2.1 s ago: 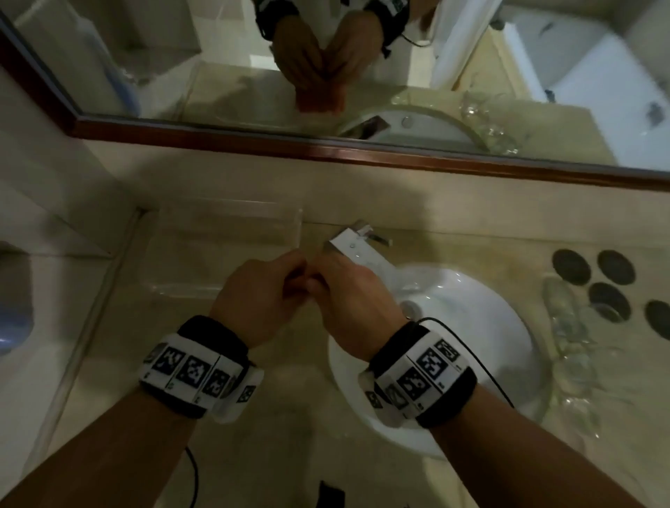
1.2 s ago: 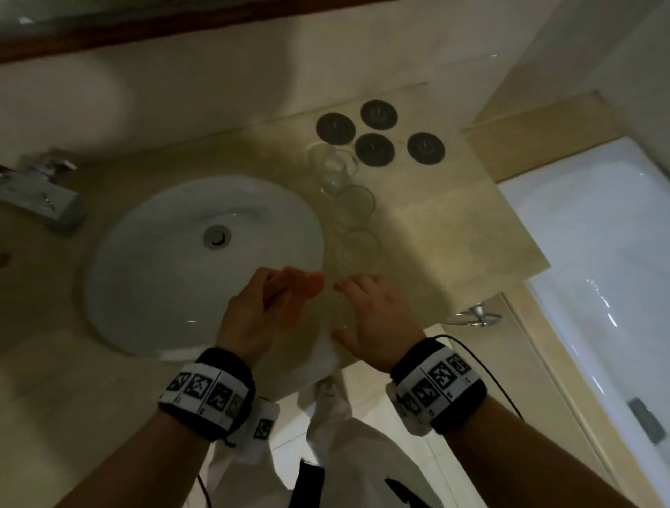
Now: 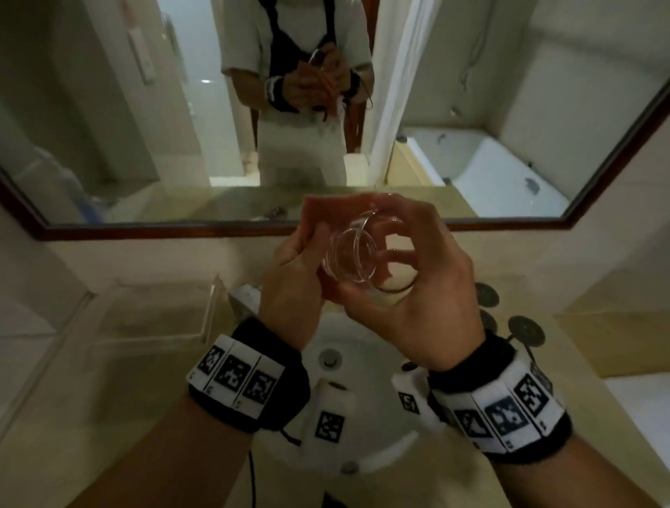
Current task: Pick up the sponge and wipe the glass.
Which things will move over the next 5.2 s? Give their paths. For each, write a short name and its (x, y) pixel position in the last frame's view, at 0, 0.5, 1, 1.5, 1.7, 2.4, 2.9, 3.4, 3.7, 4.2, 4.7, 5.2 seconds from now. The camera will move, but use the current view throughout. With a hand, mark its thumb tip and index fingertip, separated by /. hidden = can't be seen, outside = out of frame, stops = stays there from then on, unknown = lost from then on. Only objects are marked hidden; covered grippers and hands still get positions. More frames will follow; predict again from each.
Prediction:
orange-red sponge cloth: (327, 222) (265, 187) (314, 232) (350, 240) (355, 247) (366, 225) (350, 221) (356, 225) (366, 221) (378, 214) (381, 218) (387, 217)
clear drinking glass: (368, 251) (315, 202) (366, 219) (375, 250) (394, 252) (394, 224) (370, 222) (370, 229) (378, 227) (388, 219) stops
left hand: (325, 227)/(352, 222) (249, 173)/(297, 182) (282, 192)/(329, 195) (328, 213)/(377, 230) (329, 215)/(380, 233) (389, 214)/(381, 194) (343, 207)/(368, 199) (348, 212)/(372, 200) (370, 207)/(381, 201) (413, 200)/(393, 193) (391, 198)/(396, 196) (391, 191)/(399, 192)
right hand: (341, 288)/(378, 206) (267, 227)/(309, 139) (333, 237)/(377, 174) (355, 275)/(387, 204) (363, 274)/(403, 202) (394, 236)/(430, 196) (372, 248)/(400, 195) (387, 252)/(408, 198) (379, 252)/(422, 196) (382, 246)/(425, 183) (379, 257)/(426, 189) (379, 246)/(421, 176)

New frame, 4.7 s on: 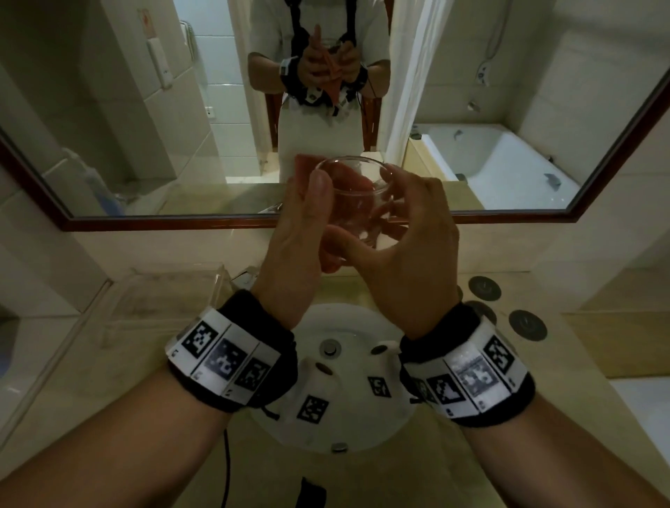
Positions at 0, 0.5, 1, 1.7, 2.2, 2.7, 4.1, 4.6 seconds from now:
orange-red sponge cloth: (327, 194) (332, 193) (344, 181) (377, 183) (359, 183) (360, 224) (367, 192) (405, 166)
clear drinking glass: (352, 201) (354, 197) (364, 187) (399, 193) (403, 208) (384, 227) (394, 196) (434, 165)
left hand: (321, 170)/(350, 175) (320, 164)/(352, 171) (323, 146)/(360, 156) (358, 156)/(394, 161) (389, 188)/(389, 179) (380, 220)/(398, 229) (374, 175)/(389, 184) (411, 130)/(417, 162)
right hand: (319, 228)/(378, 168) (319, 218)/(375, 156) (336, 220)/(385, 165) (364, 228)/(421, 140) (373, 237)/(410, 148) (375, 236)/(372, 173) (382, 196)/(388, 156) (423, 191)/(445, 123)

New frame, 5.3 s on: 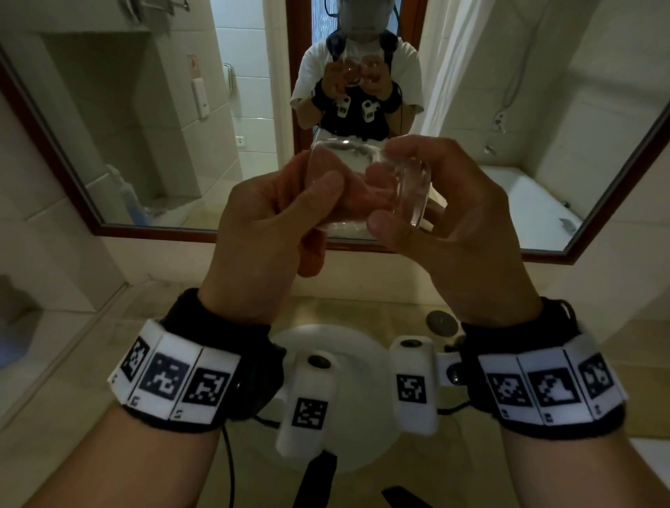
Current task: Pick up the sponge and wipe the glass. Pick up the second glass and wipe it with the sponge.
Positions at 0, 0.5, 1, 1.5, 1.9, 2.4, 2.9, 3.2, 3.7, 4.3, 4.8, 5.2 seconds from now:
orange-red sponge cloth: (340, 194) (314, 196) (329, 182) (320, 186) (288, 184) (277, 223) (378, 272) (436, 278) (423, 288) (405, 297) (400, 307) (396, 320)
clear drinking glass: (366, 189) (338, 192) (354, 182) (346, 191) (317, 184) (309, 231) (441, 285) (509, 293) (465, 300) (443, 314) stops
left hand: (327, 173)/(352, 193) (305, 177)/(331, 189) (331, 168)/(342, 173) (313, 169)/(323, 180) (284, 169)/(300, 180) (287, 225)/(303, 232) (383, 255)/(388, 267) (439, 280)/(445, 274) (416, 279)/(422, 281) (398, 287)/(404, 290) (396, 296)/(399, 298) (391, 308)/(393, 309)
right hand: (370, 213)/(392, 155) (332, 232)/(355, 161) (339, 227)/(373, 158) (331, 228)/(366, 165) (309, 188)/(341, 174) (292, 267)/(335, 203) (420, 295)/(467, 273) (495, 295)/(528, 288) (455, 305)/(470, 287) (437, 321)/(445, 304) (427, 337)/(431, 323) (419, 363)/(422, 345)

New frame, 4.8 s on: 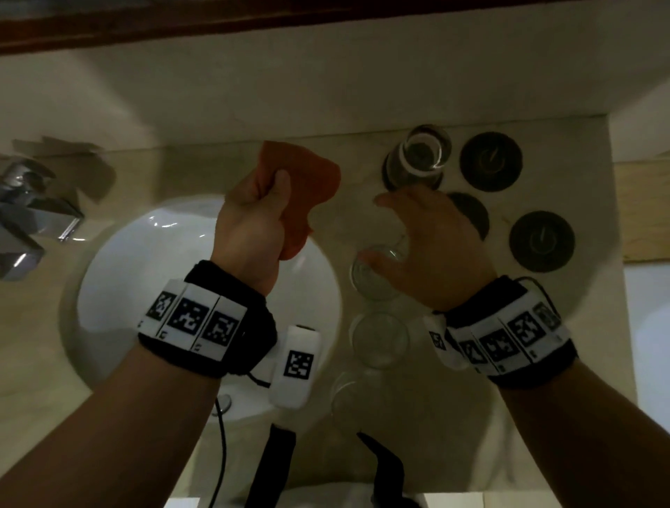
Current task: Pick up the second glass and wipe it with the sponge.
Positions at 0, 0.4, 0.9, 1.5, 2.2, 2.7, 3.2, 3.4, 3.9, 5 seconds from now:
orange-red sponge cloth: (299, 191) (297, 215) (286, 235) (134, 317) (1, 333) (1, 326) outside outside (89, 326) (103, 316)
clear drinking glass: (376, 272) (369, 268) (383, 258) (85, 368) outside outside outside outside (72, 387) (113, 354)
left hand: (283, 170)/(301, 162) (279, 194)/(293, 185) (266, 213)/(279, 198) (99, 282)/(137, 286) outside/(16, 280) outside/(15, 278) outside outside/(33, 302) (111, 367)/(102, 305) (141, 369)/(138, 304)
right hand: (357, 252)/(379, 201) (341, 297)/(361, 241) (355, 282)/(371, 224) (56, 408)/(86, 283) outside outside outside outside (53, 398)/(62, 335) (95, 374)/(118, 305)

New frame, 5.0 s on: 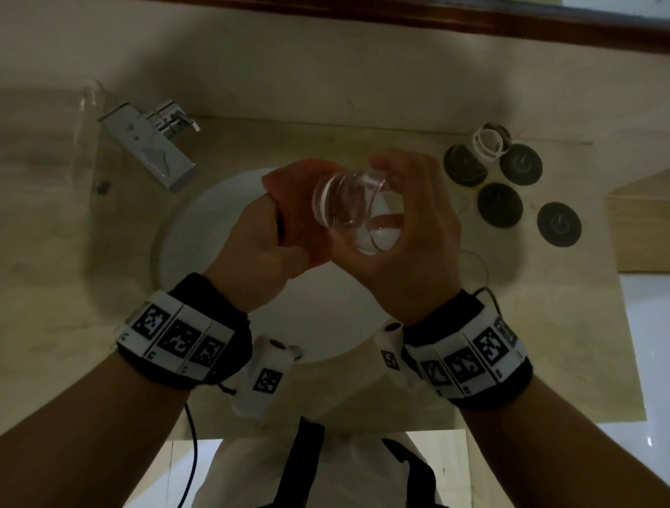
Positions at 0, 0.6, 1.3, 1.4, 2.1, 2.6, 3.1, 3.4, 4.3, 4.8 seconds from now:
orange-red sponge cloth: (304, 204) (300, 171) (248, 142) (240, 135) (222, 145) (226, 152) (235, 154) (247, 144) (229, 129) (224, 125)
clear drinking glass: (358, 207) (355, 178) (288, 145) (276, 139) (258, 148) (270, 155) (274, 154) (289, 146) (278, 138) (274, 134)
left hand: (323, 253)/(332, 199) (341, 215)/(333, 149) (249, 162)/(280, 201) (245, 154)/(268, 183) (222, 135)/(259, 144) (221, 128)/(275, 129) (234, 136)/(288, 126) (235, 142)/(290, 137) (202, 98)/(269, 104) (193, 101)/(271, 109)
right hand: (331, 228)/(370, 171) (303, 206)/(374, 152) (252, 177)/(321, 99) (256, 178)/(323, 105) (263, 189)/(305, 127) (268, 194)/(318, 116) (265, 198)/(325, 110) (250, 189)/(322, 114) (279, 188)/(324, 101) (267, 189)/(324, 83)

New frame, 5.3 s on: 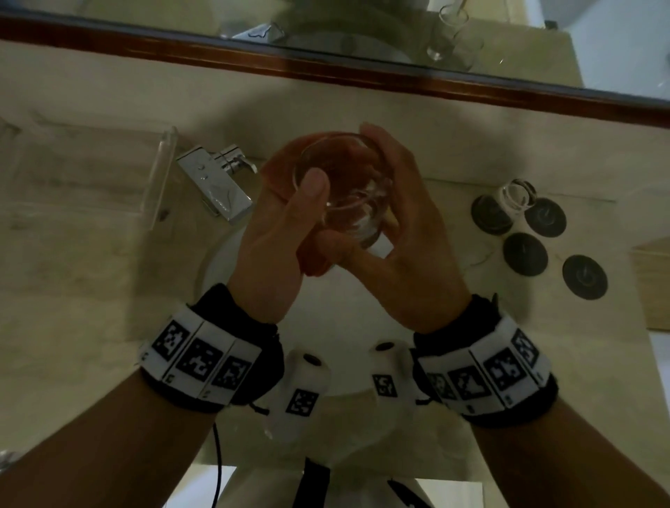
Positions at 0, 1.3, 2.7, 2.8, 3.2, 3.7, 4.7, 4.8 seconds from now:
orange-red sponge cloth: (314, 180) (291, 134) hidden hidden hidden hidden (652, 47) outside
clear drinking glass: (343, 189) (340, 141) hidden hidden hidden hidden outside outside
left hand: (326, 148)/(343, 148) (336, 140)/(330, 154) unknown
right hand: (318, 229)/(368, 140) (347, 123)/(363, 118) unknown

